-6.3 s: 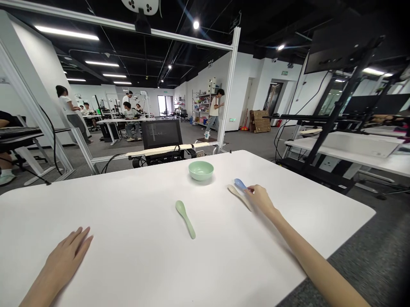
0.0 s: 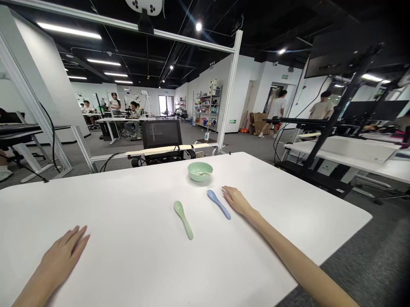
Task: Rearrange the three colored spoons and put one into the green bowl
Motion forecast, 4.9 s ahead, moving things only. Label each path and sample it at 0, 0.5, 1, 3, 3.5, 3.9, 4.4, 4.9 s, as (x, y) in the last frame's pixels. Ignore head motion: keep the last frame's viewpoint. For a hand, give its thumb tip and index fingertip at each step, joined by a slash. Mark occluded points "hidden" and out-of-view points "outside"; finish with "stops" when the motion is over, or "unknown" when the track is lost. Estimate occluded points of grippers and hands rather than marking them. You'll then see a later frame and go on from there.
beige spoon: (204, 174) (204, 174) (205, 174) (242, 191) stops
blue spoon: (219, 204) (219, 204) (219, 204) (219, 204) (210, 202) (176, 215) (173, 227) (181, 221)
green spoon: (184, 219) (184, 219) (184, 219) (184, 219) (184, 219) (184, 219) (183, 218) (218, 205)
right hand: (224, 193)/(221, 187) (224, 194)/(221, 191) (211, 170)/(209, 171) (240, 188)/(242, 189) (207, 203)/(207, 207) (170, 224)/(175, 226) (186, 221)/(179, 214) (219, 208)/(213, 207)

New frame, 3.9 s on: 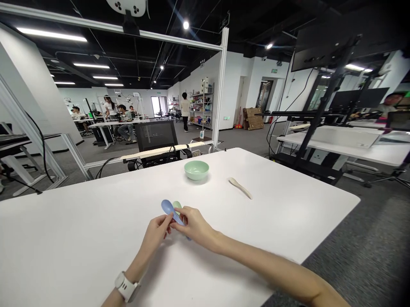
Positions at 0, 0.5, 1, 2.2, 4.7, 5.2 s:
blue spoon: (175, 215) (173, 227) (181, 221) stops
green spoon: (181, 214) (183, 217) (216, 201) stops
left hand: (177, 210)/(174, 227) (173, 218)/(168, 232) (175, 215)/(178, 225) (175, 213)/(178, 223) unknown
right hand: (169, 224)/(174, 226) (185, 221)/(178, 214) (217, 204)/(212, 205) (215, 202)/(215, 208) (237, 184)/(237, 183) unknown

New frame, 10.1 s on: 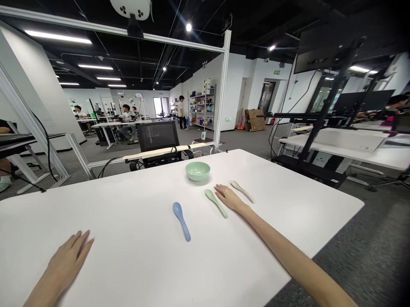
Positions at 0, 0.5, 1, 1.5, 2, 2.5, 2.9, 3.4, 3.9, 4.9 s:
beige spoon: (242, 190) (240, 188) (218, 168) (199, 173) (201, 174) (201, 174) (202, 173) (197, 170) (160, 204) (179, 219)
blue spoon: (182, 221) (182, 221) (182, 221) (182, 221) (182, 221) (182, 221) (182, 221) (182, 221) (182, 221) (230, 185)
left hand: (89, 242)/(88, 235) (89, 243)/(87, 234) (89, 243)/(89, 233) (89, 243)/(87, 235) (90, 244)/(87, 235) (89, 243)/(87, 234) (90, 243)/(87, 234) (94, 236)/(95, 226) (165, 199)/(170, 207) (176, 212)/(178, 225)
right hand: (217, 192)/(213, 189) (235, 186)/(233, 184) (219, 168)/(218, 171) (199, 172)/(200, 171) (218, 180)/(214, 174) (221, 194)/(216, 192) (208, 168)/(208, 168) (200, 167)/(198, 167) (161, 209)/(156, 207) (230, 187)/(226, 181)

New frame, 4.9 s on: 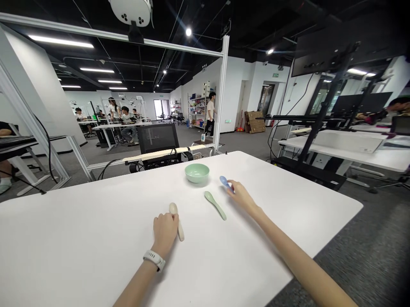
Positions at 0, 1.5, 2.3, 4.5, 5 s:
blue spoon: (229, 187) (244, 191) stops
left hand: (175, 214)/(177, 227) (176, 214)/(177, 227) (176, 213)/(176, 226) (87, 248)/(94, 239) unknown
right hand: (229, 189)/(225, 183) (243, 192)/(242, 190) (241, 191)/(242, 192) (217, 192)/(213, 188) (175, 223)/(178, 217)

